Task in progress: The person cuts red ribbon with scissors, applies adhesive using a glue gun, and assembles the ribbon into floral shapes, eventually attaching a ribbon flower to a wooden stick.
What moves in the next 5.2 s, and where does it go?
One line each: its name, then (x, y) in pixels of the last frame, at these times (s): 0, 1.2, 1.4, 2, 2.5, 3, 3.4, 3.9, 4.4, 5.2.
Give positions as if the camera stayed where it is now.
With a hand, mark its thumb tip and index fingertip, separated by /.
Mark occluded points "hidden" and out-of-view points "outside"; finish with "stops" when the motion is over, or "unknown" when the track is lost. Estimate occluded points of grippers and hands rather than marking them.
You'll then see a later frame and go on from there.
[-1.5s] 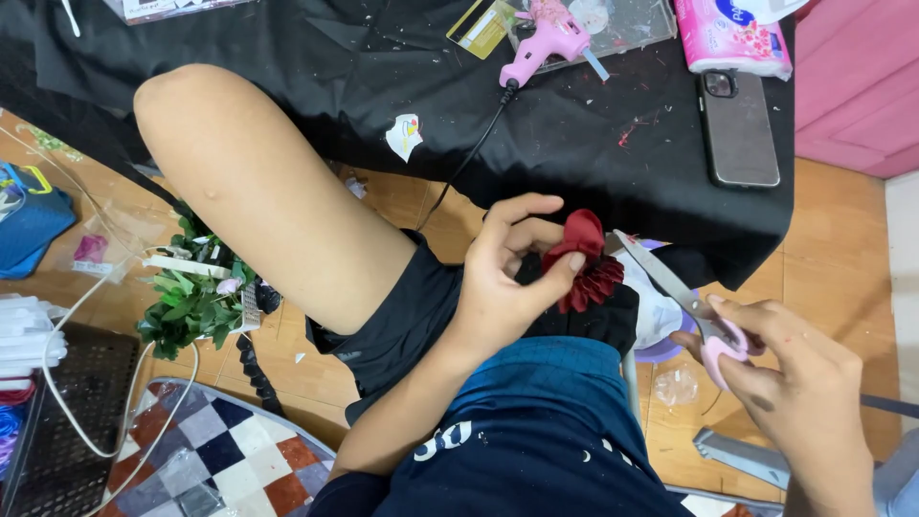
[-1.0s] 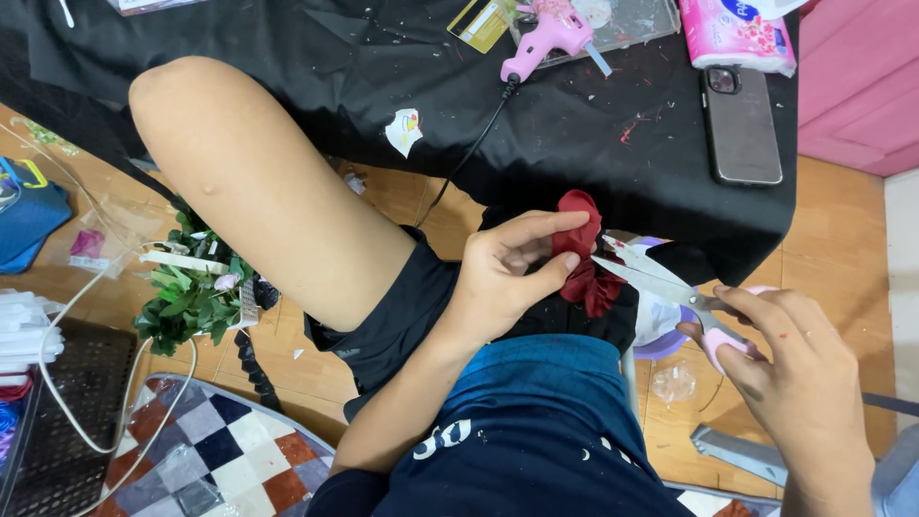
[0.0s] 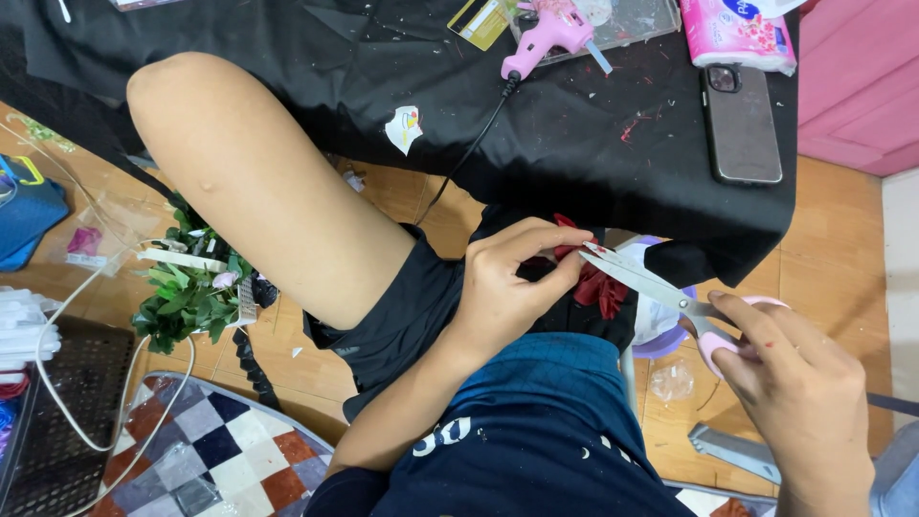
pink-handled scissors: (685, 304) (692, 292) (691, 295) (688, 298) (694, 298) (689, 299) (688, 300) (711, 293) (691, 295) (603, 311)
red ribbon petal strip: (589, 263) (556, 233) (566, 237) (573, 246) (576, 247) (576, 248) (577, 247) (568, 229) (572, 237) (558, 215)
left hand: (581, 249)/(590, 237) (554, 224)/(529, 164) (572, 238)/(538, 167) (580, 252)/(566, 191) (580, 253)/(571, 196) (579, 255)/(575, 198) (583, 257)/(577, 200) (571, 245)/(536, 160) (572, 241)/(550, 166) (571, 240)/(486, 138)
right hand: (710, 333)/(722, 300) (712, 327)/(724, 293) (706, 329)/(724, 294) (718, 327)/(725, 299) (722, 326)/(732, 295) (716, 326)/(725, 297) (710, 339)/(725, 299) (689, 342)/(729, 292) (716, 326)/(724, 294) (575, 358)/(599, 318)

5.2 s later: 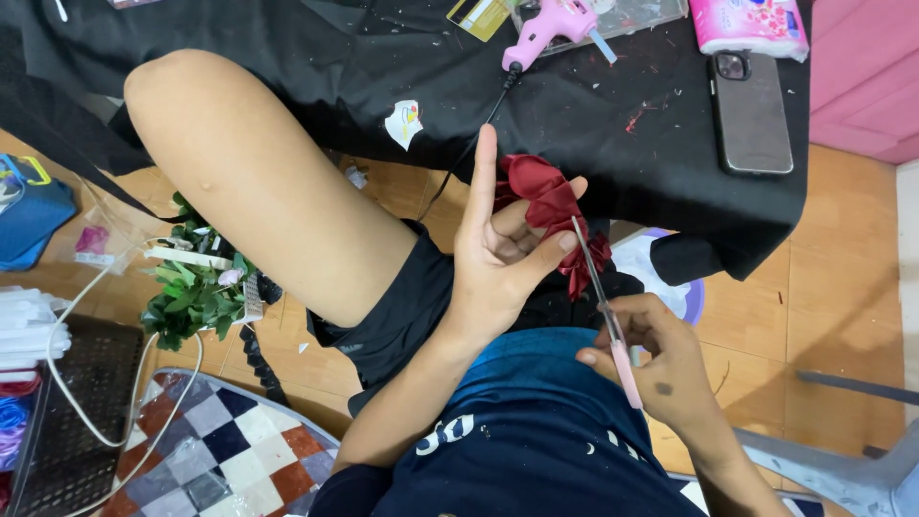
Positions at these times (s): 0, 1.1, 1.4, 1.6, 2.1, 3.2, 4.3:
pink-handled scissors: (605, 309) (604, 306) (606, 305) (607, 305) (607, 309) (665, 258) (700, 284)
red ribbon petal strip: (556, 213) (558, 216) (561, 218) (562, 224) (568, 237) (587, 236) (575, 224)
left hand: (570, 239)/(482, 135) (572, 246)/(480, 139) (577, 249)/(490, 138) (575, 246)/(514, 148) (577, 251)/(531, 160) (597, 246)/(573, 181) (571, 245)/(579, 235)
right hand: (576, 356)/(600, 316) (572, 358)/(600, 316) (574, 362)/(602, 317) (576, 357)/(607, 313) (572, 362)/(606, 318) (604, 280)/(651, 230) (744, 294)/(744, 266)

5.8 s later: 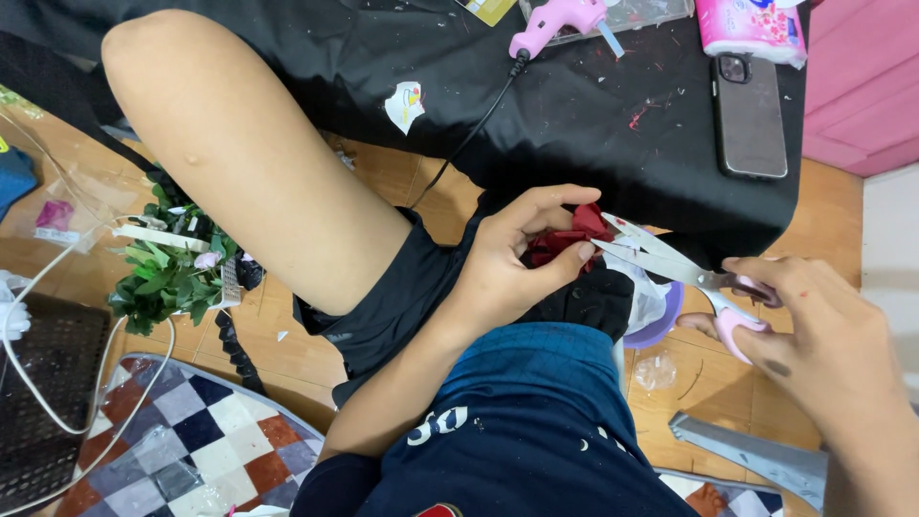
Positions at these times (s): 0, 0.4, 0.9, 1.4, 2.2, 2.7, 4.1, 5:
pink-handled scissors: (702, 279) (693, 285) (735, 278) (700, 276) (693, 278) stops
red ribbon petal strip: (577, 233) (577, 236) (586, 238) (583, 222) (584, 224) (574, 220) (575, 216) (568, 188)
left hand: (591, 249)/(594, 198) (596, 254)/(601, 201) (592, 249)/(595, 200) (582, 238)/(589, 188) (587, 246)/(597, 205) (573, 225)/(566, 154) (578, 236)/(578, 174) (580, 236)/(573, 157)
right hand: (728, 321)/(735, 266) (737, 320)/(737, 282) (701, 318)/(755, 278) (701, 313)/(738, 279) (721, 300)/(733, 276) (687, 311)/(723, 279) (713, 289)/(734, 277) (677, 320)/(720, 274)

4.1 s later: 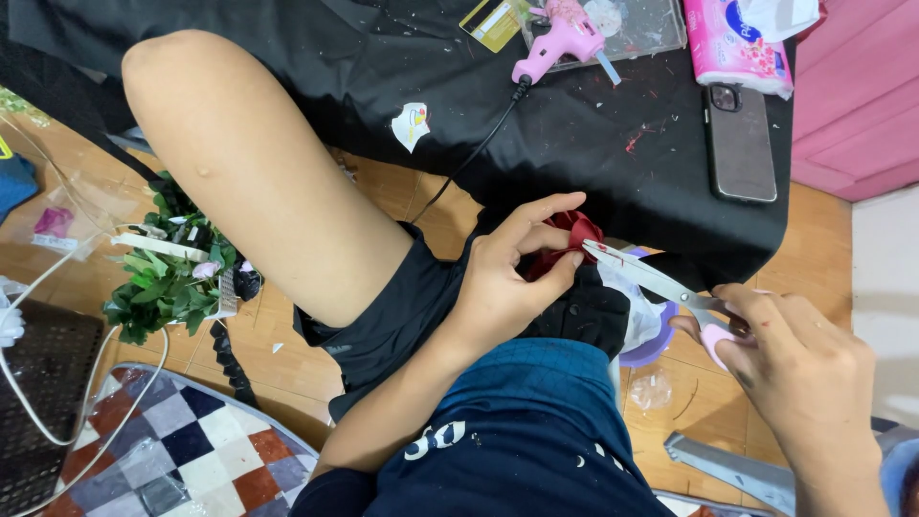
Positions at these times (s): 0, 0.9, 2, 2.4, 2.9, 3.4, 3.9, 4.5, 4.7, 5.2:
pink-handled scissors: (685, 297) (682, 297) (682, 296) (687, 300) (669, 305) (598, 308) (602, 299) (651, 289) (659, 266) (591, 320)
red ribbon petal strip: (574, 237) (568, 210) (578, 230) (579, 229) (574, 231) (543, 251) (556, 248) (585, 254) (600, 253) (549, 223)
left hand: (577, 256)/(578, 197) (579, 256)/(572, 180) (579, 263)/(594, 217) (580, 262)/(591, 213) (573, 244)/(571, 201) (543, 217)/(514, 159) (557, 226)/(522, 165) (577, 246)/(577, 213) (608, 285)/(616, 280) (563, 226)/(556, 235)
right hand: (707, 309)/(727, 298) (672, 340)/(714, 295) (715, 307)/(723, 289) (717, 317)/(719, 296) (646, 352)/(674, 312) (569, 349)/(606, 307) (556, 326)/(586, 297) (597, 297)/(633, 287) (608, 272)/(664, 247) (573, 382)/(571, 329)

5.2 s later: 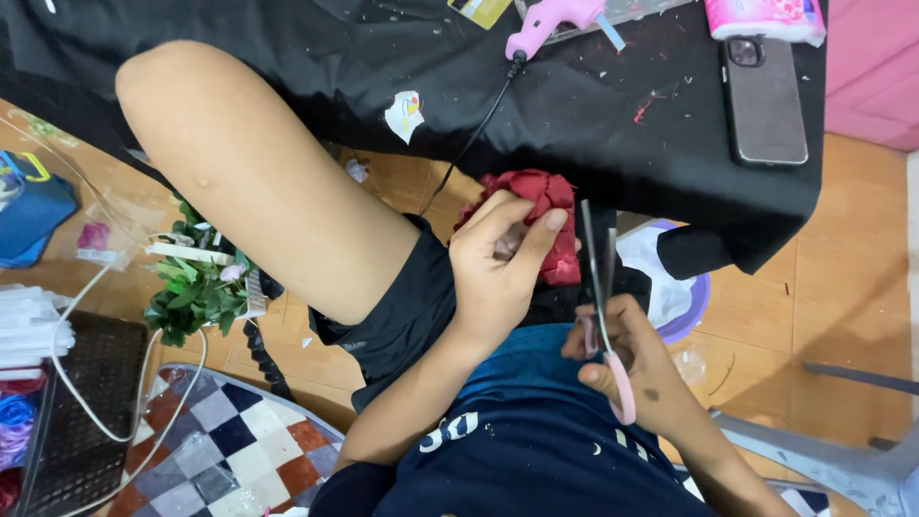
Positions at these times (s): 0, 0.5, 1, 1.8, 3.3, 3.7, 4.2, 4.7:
pink-handled scissors: (599, 309) (590, 299) (593, 307) (591, 303) (738, 285) (679, 234) (702, 266) (645, 296)
red ribbon petal strip: (543, 213) (535, 212) (553, 219) (548, 211) (563, 208) (577, 218) (612, 246) (576, 225)
left hand: (557, 215)/(552, 225) (548, 217)/(547, 224) (565, 228)/(567, 227) (564, 229)/(571, 207) (567, 220)/(581, 206) (598, 239)/(590, 222) (622, 277)/(599, 241) (575, 252)/(547, 223)
right hand: (582, 374)/(580, 318) (564, 363)/(584, 321) (563, 368)/(583, 320) (570, 371)/(575, 324) (667, 312)/(712, 282) (601, 283)/(634, 234) (613, 277)/(668, 244) (639, 341)/(664, 308)

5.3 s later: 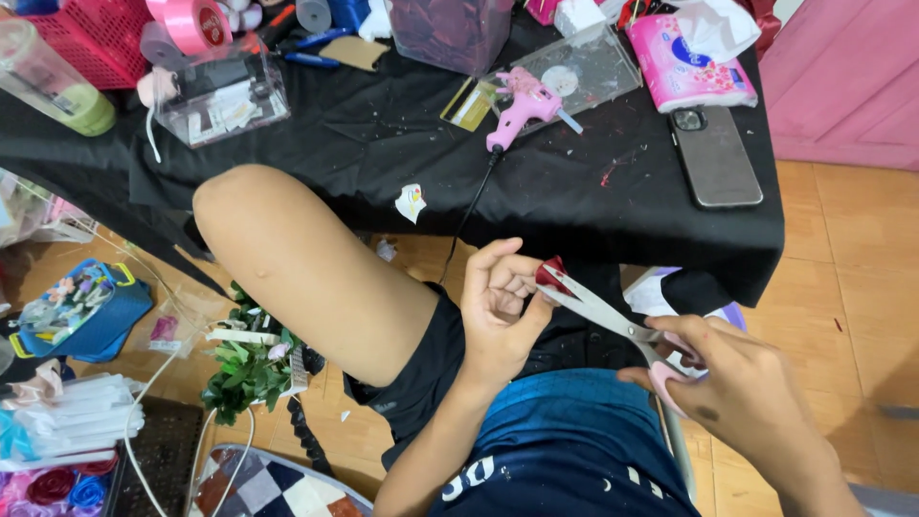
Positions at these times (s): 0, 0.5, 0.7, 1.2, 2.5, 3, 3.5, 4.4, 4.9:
pink-handled scissors: (632, 332) (640, 321) (639, 325) (631, 328) (638, 321) stops
left hand: (552, 291)/(518, 244) (549, 288)/(522, 245) (550, 289)/(519, 245) (551, 292)/(521, 248) (550, 288)/(525, 258) stops
right hand: (637, 373)/(655, 329) (663, 357)/(660, 322) (654, 366)/(662, 325) (645, 365)/(656, 324) (659, 360)/(663, 318) (660, 358)/(663, 322) (638, 355)/(667, 317) (635, 341)/(668, 318) (638, 352)/(669, 315)

